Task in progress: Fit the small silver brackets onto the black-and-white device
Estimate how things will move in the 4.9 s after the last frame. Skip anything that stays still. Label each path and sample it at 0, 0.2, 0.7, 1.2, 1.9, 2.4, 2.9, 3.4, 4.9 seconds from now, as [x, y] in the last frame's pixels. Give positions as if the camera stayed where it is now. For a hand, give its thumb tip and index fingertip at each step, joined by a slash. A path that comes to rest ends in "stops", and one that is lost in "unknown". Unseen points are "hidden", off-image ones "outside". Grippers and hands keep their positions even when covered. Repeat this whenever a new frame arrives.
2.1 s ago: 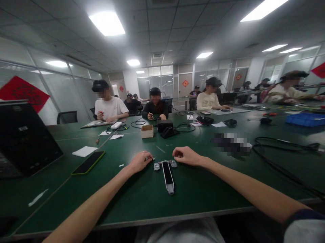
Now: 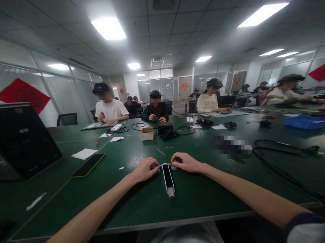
left hand: [159, 168]/[158, 169] [159, 168]/[158, 169] [158, 168]/[158, 169] [151, 163]/[155, 158] [153, 165]/[154, 165] [159, 168]/[158, 169] [160, 167]/[159, 167] [159, 168]/[159, 168] [157, 166]/[158, 166]

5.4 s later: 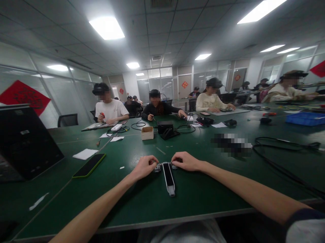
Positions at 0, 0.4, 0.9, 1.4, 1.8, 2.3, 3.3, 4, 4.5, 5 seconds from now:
black-and-white device: [169, 179] [169, 179] [169, 179] [177, 164] [203, 139] [202, 137] [200, 137] [199, 136] [204, 139] [204, 139]
small silver bracket: [157, 168] [158, 169] [157, 169] [162, 161] [191, 137] [193, 136] [191, 135] stops
right hand: [173, 164]/[172, 164] [173, 163]/[172, 163] [169, 160]/[169, 158] [173, 165]/[173, 156] [197, 140]/[199, 136] [196, 137]/[194, 133] [197, 137]/[193, 133] [195, 137]/[193, 132] [194, 136]/[201, 133] [194, 135]/[203, 131]

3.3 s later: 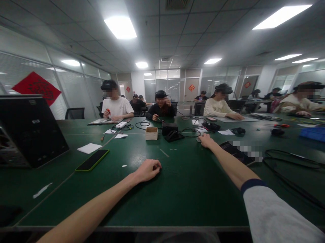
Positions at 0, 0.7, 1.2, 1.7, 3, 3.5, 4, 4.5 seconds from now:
right hand: [202, 142]/[198, 138] [200, 142]/[198, 137] [200, 140]/[207, 138] [199, 140]/[209, 136] [199, 139]/[211, 135] unknown

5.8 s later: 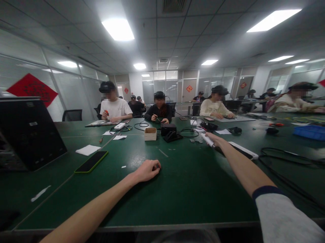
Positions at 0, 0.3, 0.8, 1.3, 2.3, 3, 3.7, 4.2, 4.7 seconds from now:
black-and-white device: [208, 140] [210, 140] [209, 140] [175, 175] [167, 179] stops
right hand: [205, 135]/[205, 137] [203, 139]/[208, 135] [204, 138]/[205, 133] [168, 175]/[170, 170] [195, 136]/[204, 135] [191, 137]/[195, 136] [184, 140]/[190, 136] [186, 141]/[190, 138] [186, 144]/[187, 141]

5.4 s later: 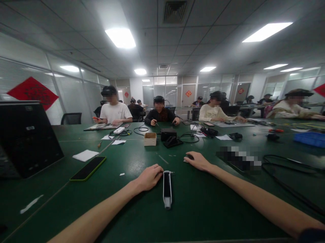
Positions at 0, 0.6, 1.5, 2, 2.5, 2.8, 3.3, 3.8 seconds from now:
right hand: [185, 158]/[185, 154] [194, 147]/[192, 147] [200, 159]/[199, 160] [200, 156]/[198, 157] [201, 158]/[199, 159] [200, 158]/[200, 158] [179, 168]/[177, 169] [176, 174]/[173, 173]

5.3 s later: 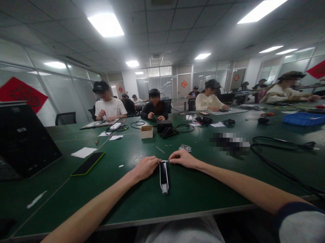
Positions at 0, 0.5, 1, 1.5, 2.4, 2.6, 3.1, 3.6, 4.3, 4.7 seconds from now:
black-and-white device: [164, 176] [160, 179] [159, 179] [158, 179] [168, 176] stops
left hand: [158, 163]/[163, 162] [156, 164]/[164, 157] [156, 164]/[163, 158] [156, 165]/[164, 159] [159, 163]/[162, 162] [159, 164]/[160, 163] [159, 164]/[155, 164] [158, 164]/[152, 169] [160, 163]/[158, 160] [160, 163]/[160, 161]
right hand: [170, 162]/[168, 162] [167, 160]/[167, 159] [165, 160]/[167, 160] [166, 161]/[166, 161] [167, 163]/[164, 162] [168, 162]/[166, 159] [187, 145]/[186, 145] [188, 145]/[187, 145] [159, 159]/[160, 161] [161, 161]/[161, 163]

